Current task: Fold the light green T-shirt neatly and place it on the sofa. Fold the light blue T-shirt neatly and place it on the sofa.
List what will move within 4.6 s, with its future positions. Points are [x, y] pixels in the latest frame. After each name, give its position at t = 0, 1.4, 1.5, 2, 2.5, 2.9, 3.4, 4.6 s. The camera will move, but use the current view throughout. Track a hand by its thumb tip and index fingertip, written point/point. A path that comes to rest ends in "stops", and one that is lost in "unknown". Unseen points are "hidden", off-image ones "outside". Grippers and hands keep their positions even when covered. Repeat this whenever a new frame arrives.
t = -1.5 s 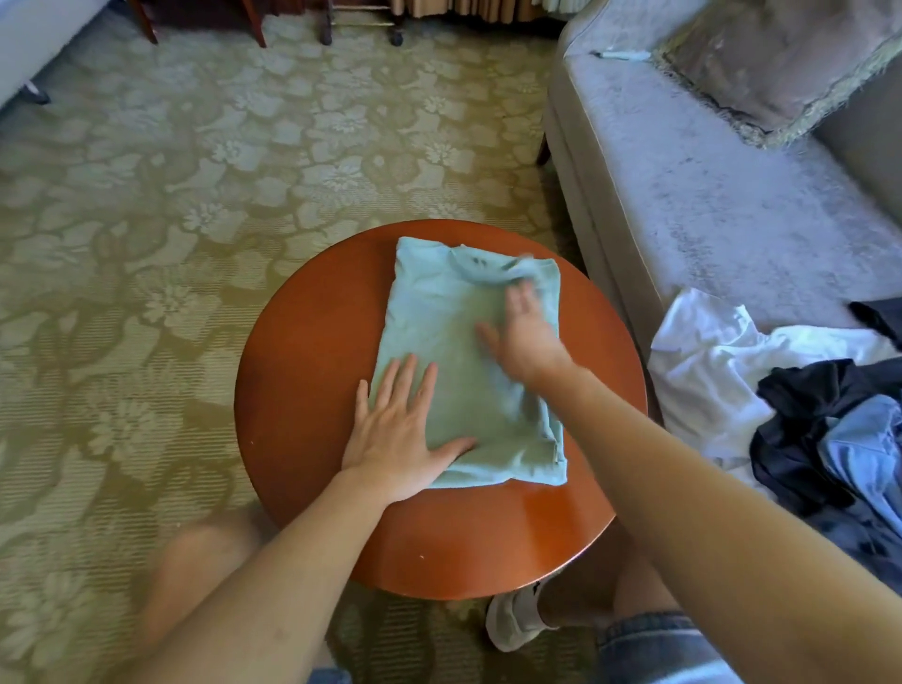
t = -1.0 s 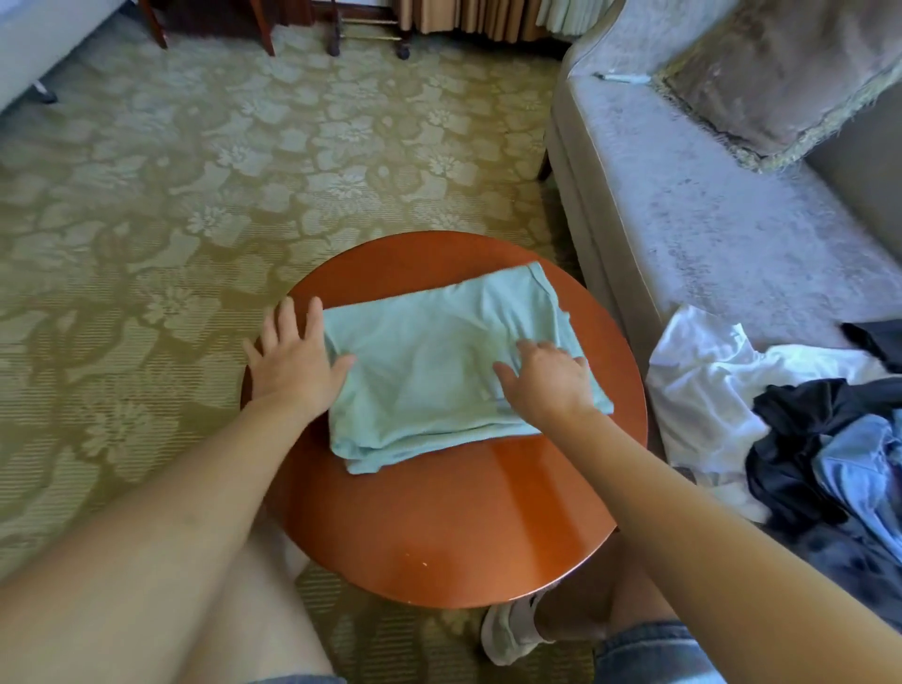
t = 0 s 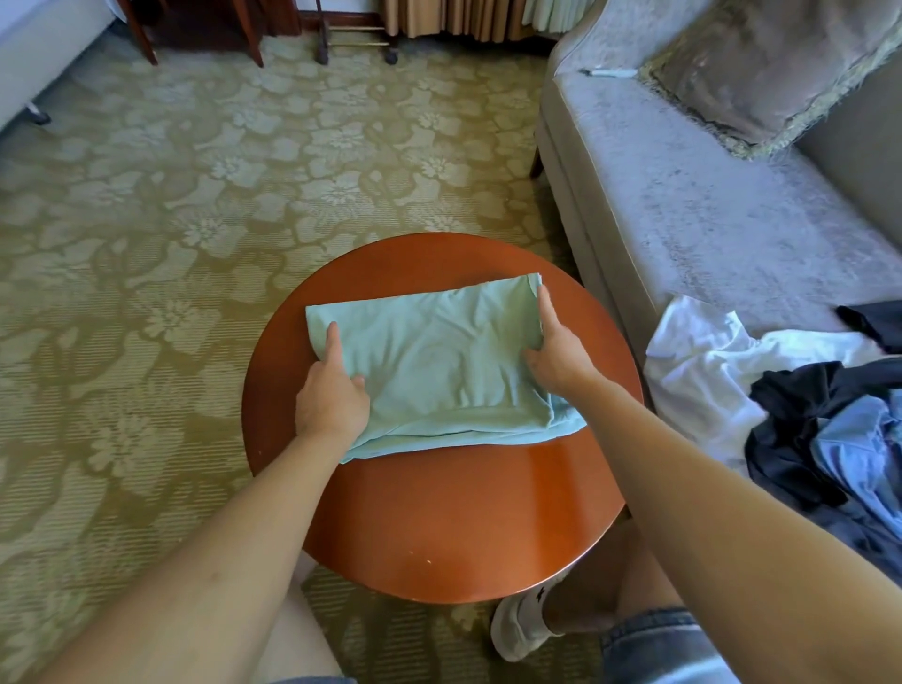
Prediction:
light green T-shirt: [437, 367] outside outside outside stops
light blue printed T-shirt: [864, 454] [864, 454] [864, 454] [864, 454] [864, 454] outside outside [899, 351]
left hand: [354, 371]/[326, 320] outside outside outside [892, 522]/[869, 465] [789, 466]/[772, 428] outside outside

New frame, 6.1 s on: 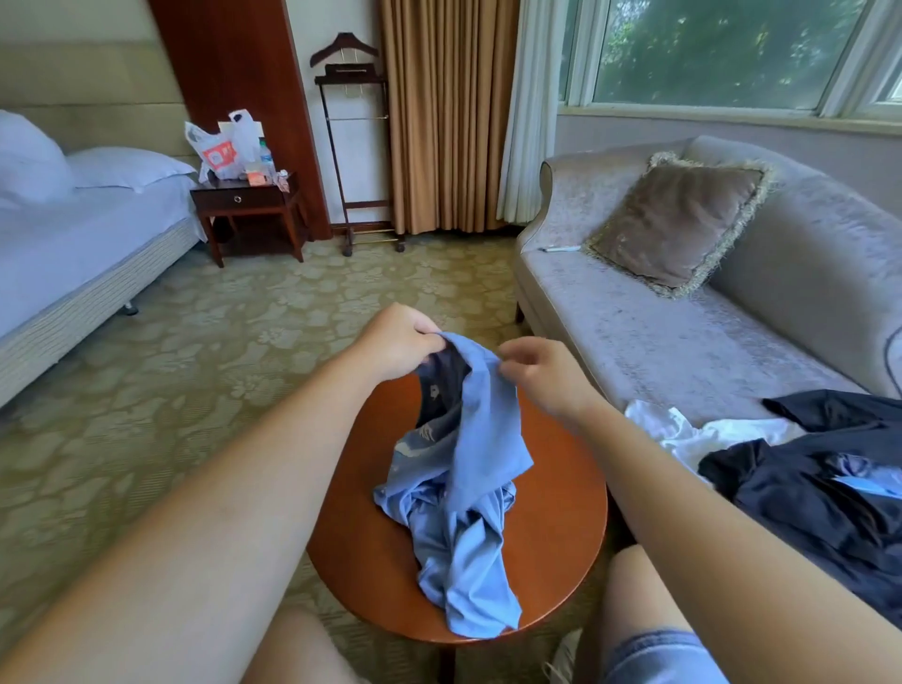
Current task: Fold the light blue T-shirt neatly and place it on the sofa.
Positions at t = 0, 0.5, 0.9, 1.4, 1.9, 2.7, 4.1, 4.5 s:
light blue printed T-shirt: [462, 487] [462, 487] [484, 461] [439, 453] [443, 509] [449, 508] [446, 431] [447, 428]
left hand: [433, 343]/[441, 356] [457, 369]/[457, 368] [417, 318]/[419, 326] [336, 286]/[344, 281] [427, 311]/[438, 308] [421, 467]/[411, 429] outside [333, 231]/[331, 227]
right hand: [501, 367]/[494, 363] [504, 329]/[494, 333] [578, 256]/[562, 256] [584, 172]/[570, 195] [467, 366]/[446, 344] [497, 338]/[486, 342] outside [545, 218]/[537, 221]

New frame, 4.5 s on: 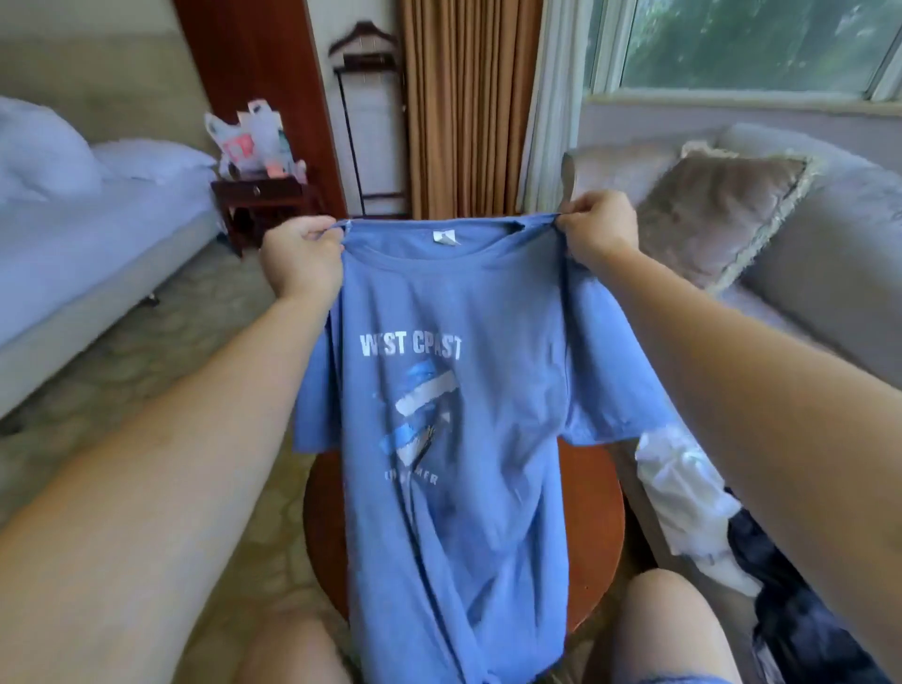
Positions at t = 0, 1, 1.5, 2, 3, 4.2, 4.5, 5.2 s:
light blue printed T-shirt: [454, 444] [453, 475] [459, 477] [459, 489] [466, 479] [449, 469] [450, 471] [441, 396]
left hand: [338, 233]/[336, 228] [518, 567]/[493, 530] [339, 519]/[346, 500] [371, 520]/[383, 515] [468, 605]/[413, 546] [423, 554]/[423, 551] [410, 556]/[416, 568] [223, 364]/[221, 335]
right hand: [566, 220]/[557, 223] [507, 458]/[504, 440] [529, 560]/[535, 511] [532, 559]/[530, 556] [629, 497]/[601, 478] [491, 511]/[498, 530] [508, 510]/[497, 507] [662, 380]/[645, 363]

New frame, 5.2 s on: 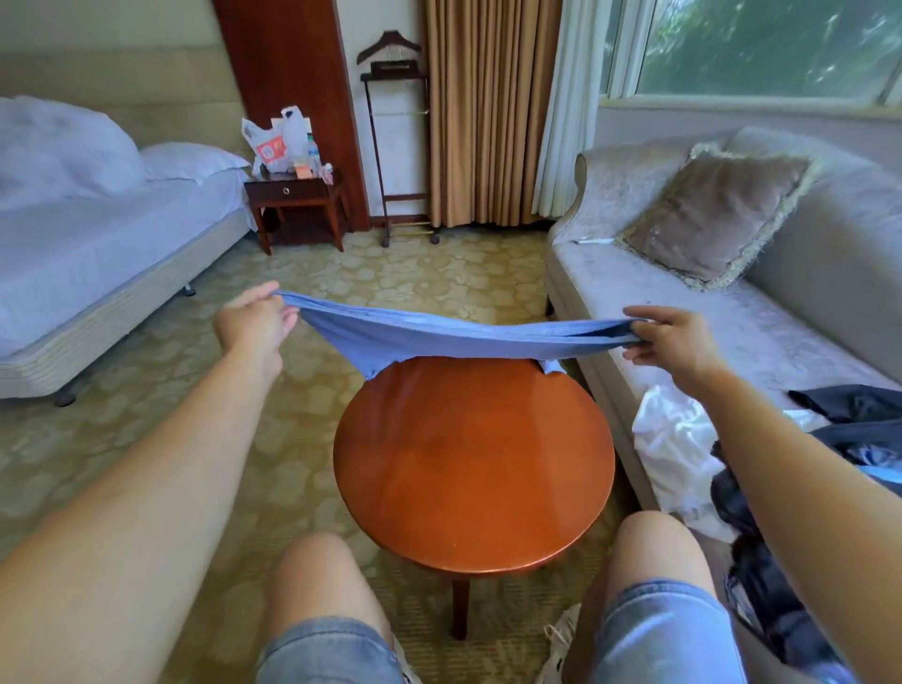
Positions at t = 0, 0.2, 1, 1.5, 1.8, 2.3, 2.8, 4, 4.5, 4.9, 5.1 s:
light blue printed T-shirt: [454, 338] [472, 380] [455, 262] [477, 294] [471, 320] [465, 439] [475, 464] [478, 480] [473, 496] [484, 472] [482, 470]
left hand: [281, 306]/[279, 284] [297, 362]/[308, 343] [323, 179]/[321, 169] [318, 223]/[321, 208] [283, 263]/[290, 245] [301, 442]/[315, 442] [390, 461]/[366, 474] [452, 510]/[424, 471] [425, 453]/[401, 427] [425, 421]/[401, 404] [407, 420]/[381, 404]
right hand: [640, 330]/[626, 317] [654, 405]/[650, 413] [597, 166]/[599, 163] [651, 205]/[648, 202] [636, 257]/[625, 257] [651, 434]/[641, 445] [598, 452]/[601, 453] [511, 503]/[526, 470] [480, 452]/[501, 428] [492, 425]/[513, 403] [494, 421]/[515, 400]

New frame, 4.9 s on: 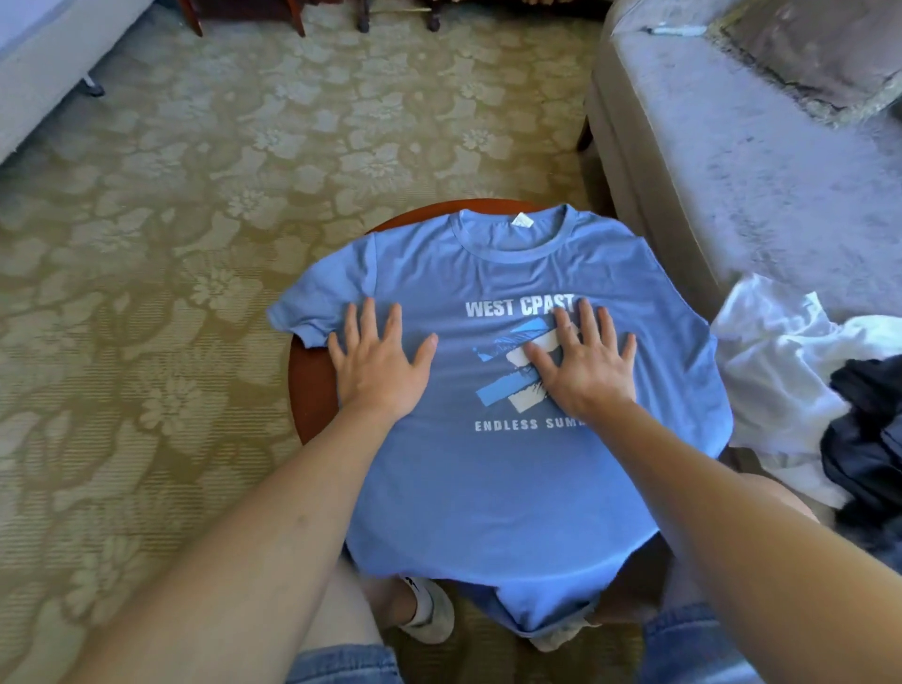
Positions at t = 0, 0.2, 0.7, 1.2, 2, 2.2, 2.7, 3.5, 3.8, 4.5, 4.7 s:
light blue printed T-shirt: [514, 409] [512, 407] [527, 402] [516, 397] [489, 403] [482, 403] [470, 403] [486, 401] [481, 406] [499, 393] [498, 389]
left hand: [428, 333]/[391, 301] [401, 330]/[359, 300] [322, 315]/[254, 303] [308, 308]/[253, 263] [438, 329]/[387, 283] [423, 330]/[380, 291] [404, 330]/[376, 282] [504, 325]/[476, 290] [483, 306]/[453, 267] [450, 310]/[414, 269] [428, 312]/[396, 269]
right hand: [532, 342]/[562, 305] [535, 336]/[566, 300] [427, 330]/[456, 295] [399, 328]/[433, 289] [496, 345]/[527, 307] [486, 342]/[519, 304] [598, 326]/[628, 301] [681, 273]/[685, 250] [593, 318]/[569, 300] [586, 304]/[614, 275] [597, 303]/[625, 273]

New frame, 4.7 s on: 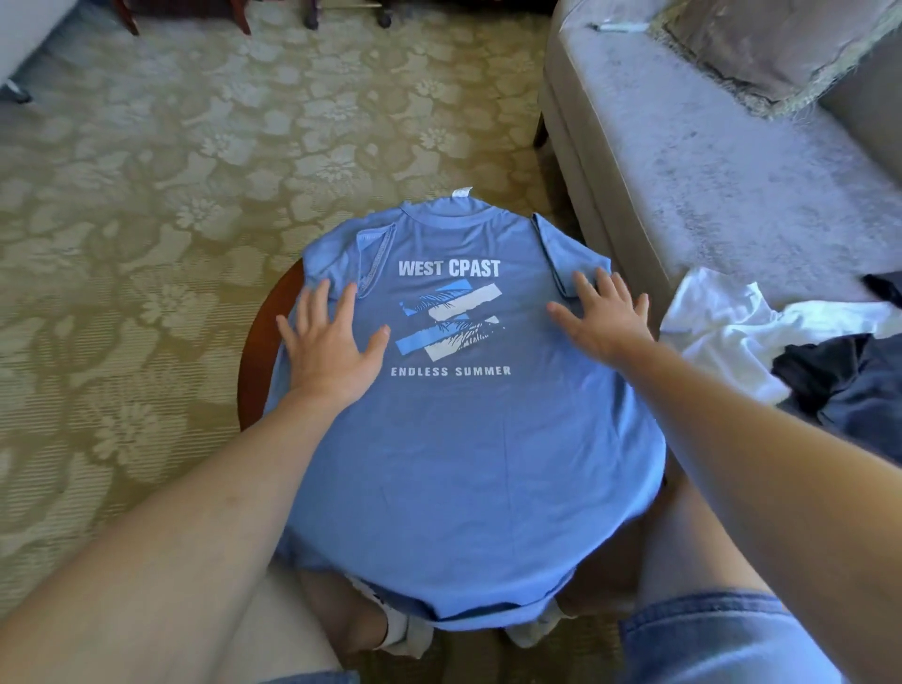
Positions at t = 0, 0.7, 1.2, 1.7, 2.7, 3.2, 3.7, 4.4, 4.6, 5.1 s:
light blue printed T-shirt: [458, 398] [460, 426] [458, 371] [455, 366] [546, 521] [525, 481] [514, 567] [492, 460] [482, 385] [471, 351]
left hand: [382, 326]/[347, 283] [274, 487]/[250, 414] [312, 352]/[271, 320] [289, 421]/[235, 373] [359, 532]/[361, 457] [294, 492]/[319, 464] [245, 570]/[268, 528] [128, 329]/[129, 300] [187, 226]/[189, 208] [340, 256]/[296, 227]
right hand: [550, 306]/[577, 274] [675, 448]/[670, 386] [618, 343]/[617, 321] [622, 419]/[655, 374] [783, 560]/[786, 562] [731, 572]/[718, 553] [771, 669]/[745, 646] [830, 380]/[805, 380] [763, 255]/[736, 262] [580, 273]/[609, 245]

